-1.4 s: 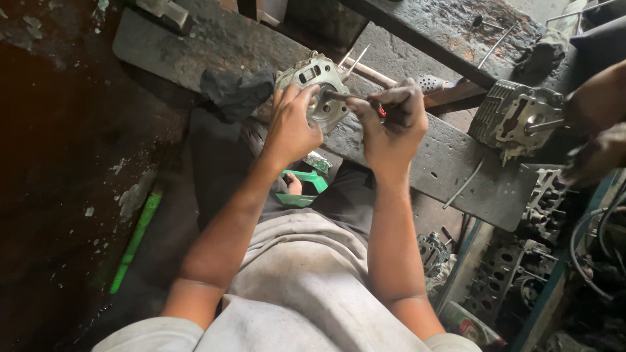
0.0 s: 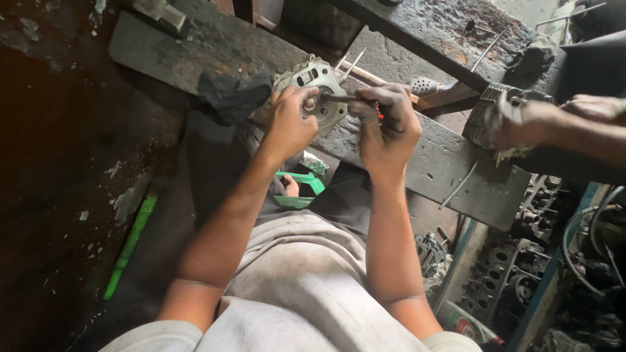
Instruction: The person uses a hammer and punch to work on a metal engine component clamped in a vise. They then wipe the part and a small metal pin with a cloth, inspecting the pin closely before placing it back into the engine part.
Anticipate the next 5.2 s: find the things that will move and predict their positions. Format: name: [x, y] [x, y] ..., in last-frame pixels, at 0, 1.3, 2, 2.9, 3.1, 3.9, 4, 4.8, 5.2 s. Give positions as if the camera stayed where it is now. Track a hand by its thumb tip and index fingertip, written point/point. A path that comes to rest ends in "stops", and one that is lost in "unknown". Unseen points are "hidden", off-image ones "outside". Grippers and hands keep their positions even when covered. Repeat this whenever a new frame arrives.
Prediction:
thin brown valve lapping stick: [344, 99] [340, 106] [339, 105] [350, 108] [350, 107] [348, 103] [342, 108] [357, 123] [364, 129]
left hand: [306, 117]/[316, 90] [265, 92]/[262, 83] [271, 95]/[255, 84] [410, 194]/[389, 119] [399, 75]/[379, 6] [245, 106]/[234, 90] [270, 111]/[257, 94] [405, 92]/[378, 33] [408, 88]/[378, 10]
right hand: [354, 101]/[364, 94] [390, 68]/[371, 106] [389, 68]/[372, 101] [428, 60]/[415, 29] [393, 113]/[372, 88] [442, 66]/[412, 94] [434, 61]/[398, 101] [369, 114]/[366, 90] [368, 125]/[360, 102]

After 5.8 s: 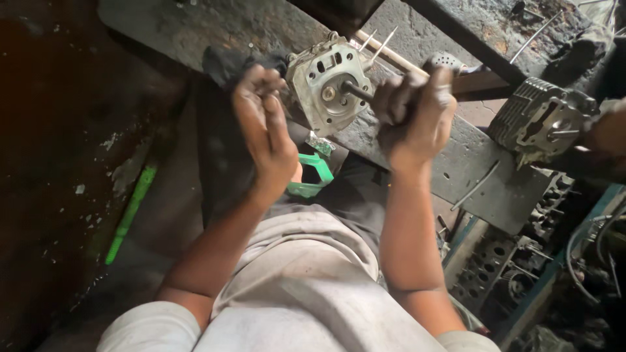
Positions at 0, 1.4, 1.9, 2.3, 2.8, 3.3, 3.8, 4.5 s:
thin brown valve lapping stick: [366, 96] [366, 87] [378, 100] [372, 97] [358, 89] [373, 105] [387, 121] [371, 94]
left hand: [273, 100]/[262, 72] [424, 181]/[410, 89] [400, 200]/[392, 136] [258, 87]/[249, 64] [422, 133]/[425, 63] [437, 80]/outside [428, 48]/outside [272, 91]/[256, 63]
right hand: [461, 77]/[415, 113] [476, 21]/outside [503, 15]/outside [483, 77]/[445, 102] [465, 59]/[446, 44] [391, 122]/[381, 94] [387, 119]/[385, 83] [445, 73]/[429, 80]

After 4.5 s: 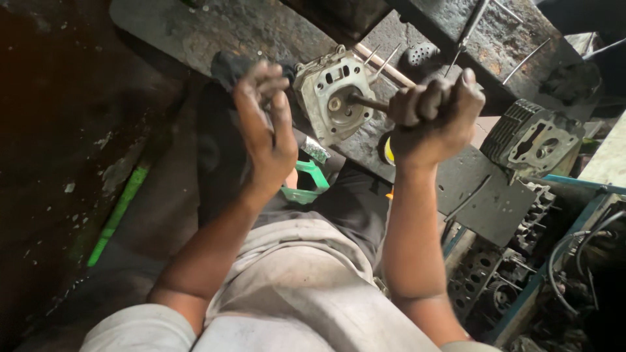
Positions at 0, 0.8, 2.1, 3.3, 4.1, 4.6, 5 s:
thin brown valve lapping stick: [377, 106] [350, 104] [415, 132] [444, 182] [466, 184] [402, 145] [398, 95]
small metal engine valve: hidden hidden [357, 104] [315, 192] [332, 191] [304, 162] [301, 154]
left hand: [280, 98]/[266, 69] [436, 114]/[421, 36] [242, 90]/[203, 68] [308, 188]/[309, 189] [317, 211]/[318, 196] [295, 183]/[288, 173] [293, 179]/[288, 168]
right hand: [450, 90]/[432, 95] [405, 115]/[410, 80] [422, 127]/[427, 116] [375, 147]/[363, 158] [392, 155]/[381, 157] [351, 154]/[353, 166] [344, 157]/[367, 147]

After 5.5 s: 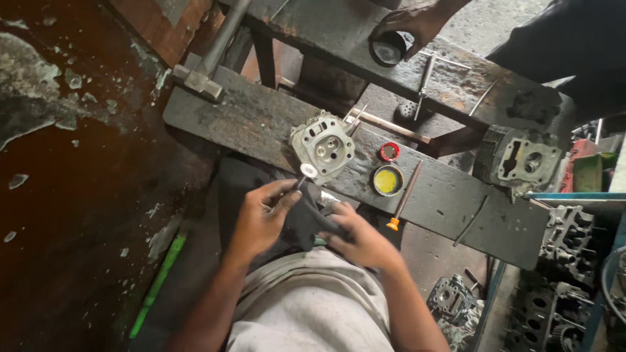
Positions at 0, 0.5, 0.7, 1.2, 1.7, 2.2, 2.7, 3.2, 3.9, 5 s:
small metal engine valve: [304, 177] [319, 213] [319, 215] [320, 221] [333, 215] [336, 230] [333, 228] [329, 216] [337, 230] [345, 220]
dark cloth rag: [318, 217] [333, 219] [323, 225] [316, 224] [337, 223] [330, 233] [317, 227] [320, 242] [311, 269] [336, 267]
left hand: [298, 197]/[300, 188] [292, 213]/[307, 197] [298, 222]/[312, 212] [302, 202]/[297, 207] [317, 215]/[315, 194] [334, 217]/[325, 215] [323, 217]/[330, 212] [336, 214]/[328, 212] [328, 218]/[339, 213] [356, 229]/[344, 221]
right hand: [324, 241]/[319, 228] [340, 231]/[334, 217] [336, 231]/[328, 222] [343, 230]/[329, 212] [351, 244]/[338, 207] [339, 234]/[333, 211] [358, 234]/[328, 215] [343, 238]/[350, 212] [346, 243]/[327, 218] [346, 241]/[340, 215]

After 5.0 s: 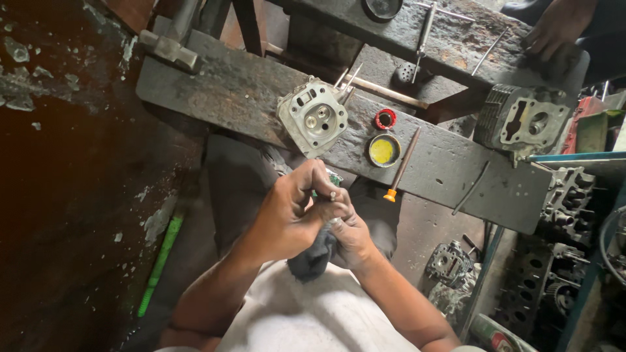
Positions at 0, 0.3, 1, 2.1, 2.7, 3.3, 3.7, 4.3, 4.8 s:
small metal engine valve: [333, 197] [357, 151] [363, 148] hidden hidden hidden hidden hidden hidden
dark cloth rag: [313, 256] [344, 230] [362, 227] [323, 121] [319, 118] [330, 118] [304, 117] [309, 114] [320, 125]
left hand: [342, 207]/[329, 199] [358, 157]/[357, 144] [374, 156]/[372, 140] [306, 81]/[292, 78] [306, 77]/[301, 76] [308, 78]/[303, 75] [307, 78]/[301, 77] [311, 78]/[306, 75] [312, 79]/[304, 75]
right hand: [336, 219]/[328, 191] [356, 203]/[350, 187] [382, 211]/[371, 203] [322, 120]/[325, 119] [318, 102]/[315, 107] [330, 113]/[325, 112] [316, 119]/[319, 114] [311, 123]/[312, 124] [327, 116]/[320, 120]

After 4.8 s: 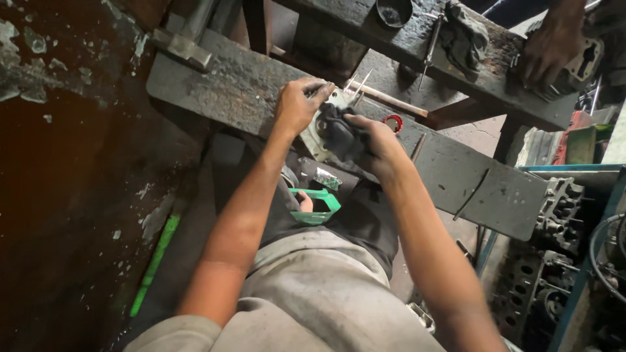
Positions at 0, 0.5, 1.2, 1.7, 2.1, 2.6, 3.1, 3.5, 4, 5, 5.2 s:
dark cloth rag: [340, 132] [329, 126] [332, 125] [349, 147] [334, 177] [314, 180] [290, 193] [306, 199] [298, 196] [276, 178] [275, 189]
left hand: [334, 87]/[325, 83] [337, 91]/[327, 85] [338, 89]/[328, 84] [336, 90]/[327, 86] [323, 158]/[330, 143] [280, 172]/[280, 169] [296, 179]/[293, 171] [306, 201]/[295, 176] [285, 164]/[279, 163] [263, 167]/[274, 149] [243, 165]/[265, 160]
right hand: [347, 124]/[340, 127] [334, 124]/[335, 128] [332, 120]/[342, 127] [348, 120]/[340, 127] [349, 182]/[356, 189] [355, 179]/[367, 183] [320, 217]/[320, 184] [337, 188]/[350, 201] [325, 196]/[313, 188] [338, 213]/[328, 187] [308, 210]/[306, 175]

